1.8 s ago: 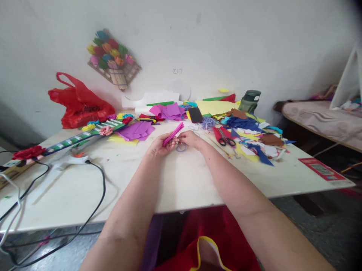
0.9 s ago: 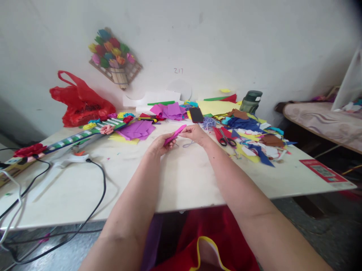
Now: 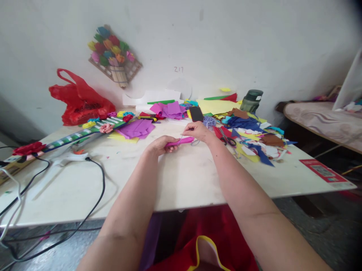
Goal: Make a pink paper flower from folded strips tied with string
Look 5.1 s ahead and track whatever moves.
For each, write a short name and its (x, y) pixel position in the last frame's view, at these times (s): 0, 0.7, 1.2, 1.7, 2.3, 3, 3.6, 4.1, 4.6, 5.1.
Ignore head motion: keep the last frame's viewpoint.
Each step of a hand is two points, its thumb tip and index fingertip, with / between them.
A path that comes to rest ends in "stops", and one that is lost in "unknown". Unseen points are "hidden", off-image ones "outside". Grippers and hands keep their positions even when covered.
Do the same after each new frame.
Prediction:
folded pink paper strips: (179, 142) (181, 140) (178, 137) (175, 131) (173, 131) (173, 131) (177, 138) (183, 144) (174, 132) (174, 132)
piece of pale blue string: (192, 142) (194, 146) (194, 147) (192, 145) (176, 135) (173, 137) (178, 139) (181, 141) (191, 144) (180, 138)
left hand: (179, 141)/(179, 145) (180, 139)/(181, 144) (178, 136)/(179, 139) (175, 132)/(176, 133) (175, 130)/(173, 134) (173, 131)/(172, 136) (177, 138)/(174, 143) (181, 144)/(178, 147) (173, 132)/(176, 132) (173, 132)/(177, 131)
right hand: (182, 134)/(185, 136) (184, 137)/(186, 138) (183, 137)/(187, 136) (178, 132)/(178, 132) (179, 134)/(177, 135) (176, 137)/(175, 139) (180, 135)/(179, 135) (183, 139)/(184, 141) (179, 133)/(176, 132) (179, 133)/(176, 133)

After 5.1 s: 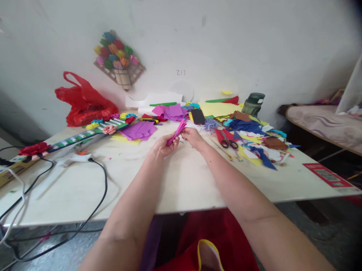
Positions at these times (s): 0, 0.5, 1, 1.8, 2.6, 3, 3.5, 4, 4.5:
folded pink paper strips: (176, 134) (176, 133) (178, 133) (177, 130) (170, 129) (173, 129) (177, 128) stops
piece of pale blue string: (182, 140) (181, 139) (182, 140) (188, 144) (195, 135) (178, 134) (178, 138) stops
left hand: (175, 134)/(179, 133) (175, 134)/(177, 133) (179, 132)/(177, 134) (178, 130)/(177, 131) (169, 130)/(170, 130) (171, 130)/(172, 130) (175, 131)/(176, 132) stops
right hand: (181, 135)/(178, 134) (180, 134)/(177, 135) (181, 136)/(180, 137) (180, 132)/(178, 133) (175, 134)/(175, 139) (178, 128)/(177, 132) (175, 131)/(178, 134) stops

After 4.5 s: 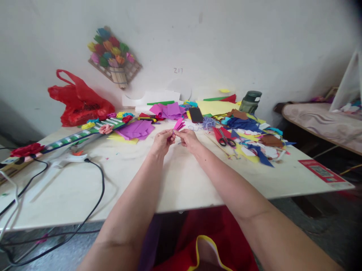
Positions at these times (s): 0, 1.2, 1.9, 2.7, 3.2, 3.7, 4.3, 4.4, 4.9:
folded pink paper strips: (176, 128) (177, 128) (172, 130) (181, 144) (186, 148) (175, 129) (168, 131) (167, 131) (171, 136)
piece of pale blue string: (175, 136) (176, 135) (174, 135) (182, 138) (183, 141) (185, 128) (188, 128) (188, 132) (181, 133)
left hand: (175, 131)/(174, 132) (175, 132)/(175, 133) (171, 132)/(171, 133) (180, 146)/(179, 148) (184, 148)/(183, 151) (174, 131)/(174, 130) (166, 133)/(168, 131) (165, 133)/(166, 131) (169, 136)/(171, 136)
right hand: (173, 130)/(180, 135) (173, 129)/(183, 136) (175, 130)/(176, 135) (180, 132)/(182, 137) (183, 135)/(182, 137) (183, 133)/(185, 135) (202, 122)/(201, 124) (201, 126)/(200, 125) (184, 127)/(184, 131)

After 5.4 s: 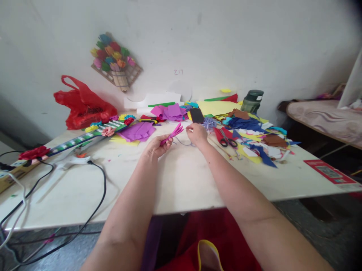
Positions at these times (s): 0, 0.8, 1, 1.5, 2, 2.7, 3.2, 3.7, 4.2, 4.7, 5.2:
folded pink paper strips: (172, 135) (172, 133) (174, 131) (177, 132) (175, 137) (169, 132) (175, 133) (180, 135) (180, 135) (174, 137) (172, 137)
piece of pale blue string: (183, 144) (177, 139) (176, 138) (180, 139) (180, 142) (177, 134) (181, 131) (186, 134) (187, 136) (183, 138) (177, 139)
left hand: (169, 137)/(171, 135) (170, 135)/(172, 133) (173, 134)/(174, 133) (175, 134)/(176, 132) (180, 141)/(174, 136) (174, 133)/(175, 131) (179, 132)/(181, 131) (184, 134)/(185, 132) (183, 135)/(185, 134) (175, 134)/(178, 133) (174, 136)/(176, 136)
right hand: (188, 131)/(186, 131) (172, 134)/(174, 135) (173, 133)/(174, 135) (176, 131)/(180, 137) (176, 136)/(178, 140) (180, 134)/(180, 138) (192, 118)/(192, 128) (199, 117)/(197, 127) (199, 116)/(199, 127) (185, 129)/(187, 133) (179, 140)/(177, 140)

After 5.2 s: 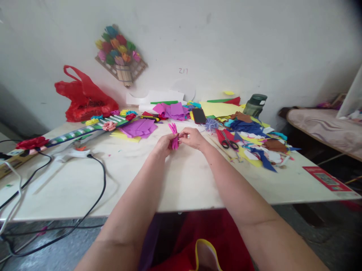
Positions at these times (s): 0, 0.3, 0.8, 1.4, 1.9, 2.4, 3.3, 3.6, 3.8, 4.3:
folded pink paper strips: (175, 135) (175, 136) (177, 137) (179, 141) (180, 140) (179, 149) (182, 147) (182, 145) (180, 141) (180, 141)
piece of pale blue string: (180, 138) (180, 139) (182, 141) (183, 143) (182, 142) (183, 143) (184, 142) (184, 138) (187, 133) (188, 132)
left hand: (177, 135)/(179, 135) (178, 136)/(178, 136) (183, 136)/(181, 137) (183, 140)/(178, 133) (186, 140)/(182, 136) (187, 142)/(186, 145) (189, 142)/(188, 145) (189, 140)/(186, 144) (185, 138)/(183, 141) (184, 138)/(182, 141)
right hand: (181, 139)/(180, 138) (180, 139)/(179, 140) (183, 136)/(184, 137) (184, 137)/(184, 139) (183, 137)/(184, 138) (183, 137)/(183, 137) (182, 130)/(181, 133) (185, 128)/(184, 131) (190, 127)/(191, 131) (194, 128)/(196, 129)

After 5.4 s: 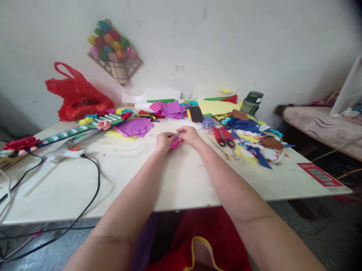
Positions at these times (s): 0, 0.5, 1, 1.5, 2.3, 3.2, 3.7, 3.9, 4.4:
left hand: (178, 136)/(177, 138) (176, 133)/(174, 139) (175, 132)/(173, 138) (174, 130)/(172, 137) (173, 129)/(172, 135) (172, 130)/(173, 136) (174, 140)/(174, 140) stops
right hand: (179, 138)/(175, 132) (176, 138)/(175, 136) (177, 137)/(176, 135) (178, 137)/(176, 133) (174, 138)/(172, 137) (173, 138)/(174, 140) (176, 137)/(175, 138) stops

